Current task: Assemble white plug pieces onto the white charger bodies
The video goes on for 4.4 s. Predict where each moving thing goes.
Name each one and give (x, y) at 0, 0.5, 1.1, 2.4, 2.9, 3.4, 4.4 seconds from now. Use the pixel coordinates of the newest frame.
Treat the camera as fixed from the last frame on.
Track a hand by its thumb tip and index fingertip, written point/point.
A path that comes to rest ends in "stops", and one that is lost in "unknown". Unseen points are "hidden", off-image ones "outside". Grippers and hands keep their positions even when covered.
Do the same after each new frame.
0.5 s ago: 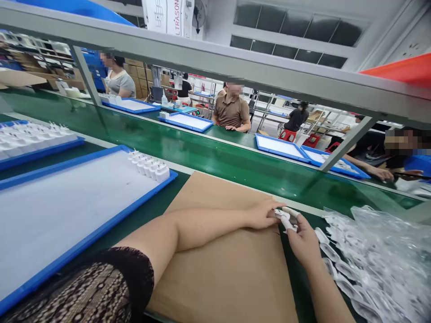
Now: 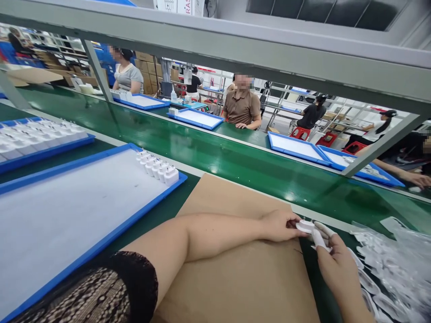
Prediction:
white plug piece: (305, 227) (305, 229) (308, 230) (311, 226) (313, 227) (314, 230) (296, 242)
right hand: (318, 241)/(316, 227) (333, 242)/(332, 226) (312, 235)/(308, 225) (311, 235)/(323, 240) (306, 233)/(322, 238) (308, 230)/(314, 220) (290, 242)/(290, 237)

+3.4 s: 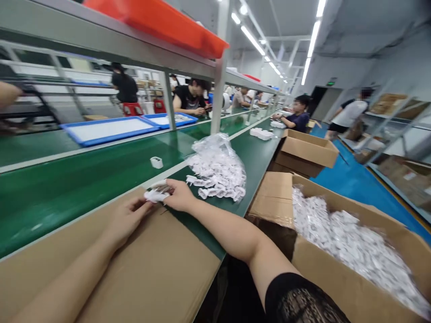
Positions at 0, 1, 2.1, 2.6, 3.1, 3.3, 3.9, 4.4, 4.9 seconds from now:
white plug piece: (155, 195) (153, 215) (145, 208) (143, 209) (146, 209) (144, 209) (142, 210) (141, 210) outside
white charger body: (156, 162) (156, 162) (136, 215) (134, 217) (137, 217) (136, 217) (137, 217) (138, 216) outside
right hand: (150, 200)/(151, 188) (148, 222)/(147, 218) (156, 207)/(139, 207) (156, 208)/(141, 210) (156, 207)/(140, 210) (155, 207)/(139, 208) (156, 207)/(141, 209) (153, 209)/(140, 209) (173, 195)/(172, 184)

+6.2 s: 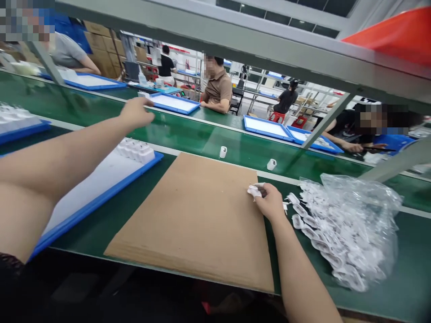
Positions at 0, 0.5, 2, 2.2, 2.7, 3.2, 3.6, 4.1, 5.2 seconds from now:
white charger body: (223, 153) (220, 152) (241, 182) (242, 182) (243, 181) (241, 182) (126, 109) (94, 137) hidden
white plug piece: (255, 191) (257, 187) (251, 183) (253, 183) (249, 183) (247, 183) (121, 102) (95, 132) hidden
white charger body: (271, 165) (271, 165) (271, 165) (271, 165) (271, 165) (271, 165) (271, 165) (271, 165) (208, 142)
white plug piece: hidden hidden hidden hidden hidden hidden hidden (275, 193) (264, 185)
left hand: (155, 121)/(152, 109) (217, 155)/(220, 150) (248, 194)/(245, 183) (244, 193)/(248, 178) (248, 190)/(249, 183) (245, 189)/(242, 186) (136, 117)/(122, 107) (112, 136)/(102, 139) (200, 149)/(197, 143)
right hand: (256, 194)/(254, 188) (259, 190)/(257, 183) (254, 187)/(254, 177) (255, 188)/(255, 177) (252, 188)/(246, 177) (252, 187)/(253, 173) (279, 199)/(283, 196) (280, 196)/(277, 187) (264, 185)/(263, 180)

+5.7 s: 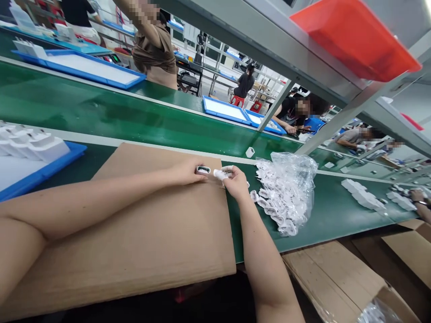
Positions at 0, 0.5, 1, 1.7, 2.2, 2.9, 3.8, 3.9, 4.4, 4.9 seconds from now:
white charger body: (203, 170) (204, 169) (204, 170) (152, 147) hidden hidden hidden hidden hidden hidden
white plug piece: (220, 174) (212, 171) (210, 170) (164, 140) outside hidden hidden hidden hidden hidden
white charger body: (250, 153) (250, 153) (250, 153) (250, 153) (250, 153) (250, 153) (202, 144) (207, 155) (214, 169) (210, 168)
white plug piece: hidden hidden hidden hidden hidden (216, 177) (221, 171) (222, 170) (225, 172) (217, 171)
left hand: (208, 180)/(205, 174) (210, 178)/(210, 173) (210, 178)/(211, 170) (171, 153)/(168, 149) outside outside (204, 150)/(198, 144) (209, 161)/(202, 154) (216, 178)/(216, 171) (216, 178)/(218, 171)
right hand: (218, 175)/(221, 171) (214, 171)/(211, 162) (215, 174)/(206, 167) (225, 171)/(239, 163) (230, 175)/(230, 170) (217, 174)/(214, 167) (218, 172)/(219, 167) (220, 171)/(220, 166) (225, 172)/(225, 167) (223, 177)/(214, 168)

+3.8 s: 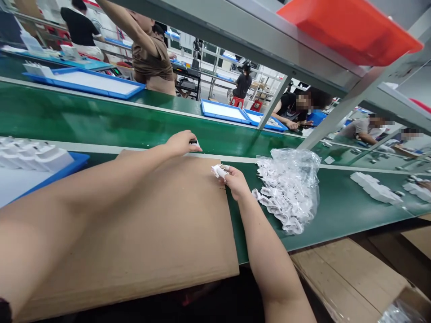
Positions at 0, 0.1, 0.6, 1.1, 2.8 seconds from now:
white charger body: (195, 144) (199, 154) (210, 170) (207, 169) hidden
left hand: (202, 151)/(196, 146) (207, 162)/(200, 155) (215, 179)/(215, 171) (215, 178)/(217, 171) unknown
right hand: (216, 172)/(217, 167) (218, 170)/(219, 166) (223, 172)/(224, 167) (222, 177)/(212, 168) (231, 177)/(227, 173)

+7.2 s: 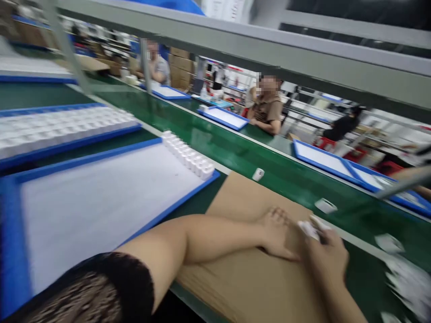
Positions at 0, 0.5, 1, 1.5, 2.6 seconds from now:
white charger body: (259, 174) (267, 185) (278, 198) (294, 227) (294, 226)
white plug piece: (309, 231) (307, 234) (318, 232) (319, 237) (304, 233)
left hand: (306, 263)/(289, 217) (258, 181)/(261, 161) (282, 209)/(283, 197) (302, 243)/(296, 228) (297, 238)/(291, 231)
right hand: (310, 226)/(313, 222) (306, 234)/(301, 226) (321, 236)/(318, 223) (317, 233)/(316, 227) (307, 239)/(296, 221)

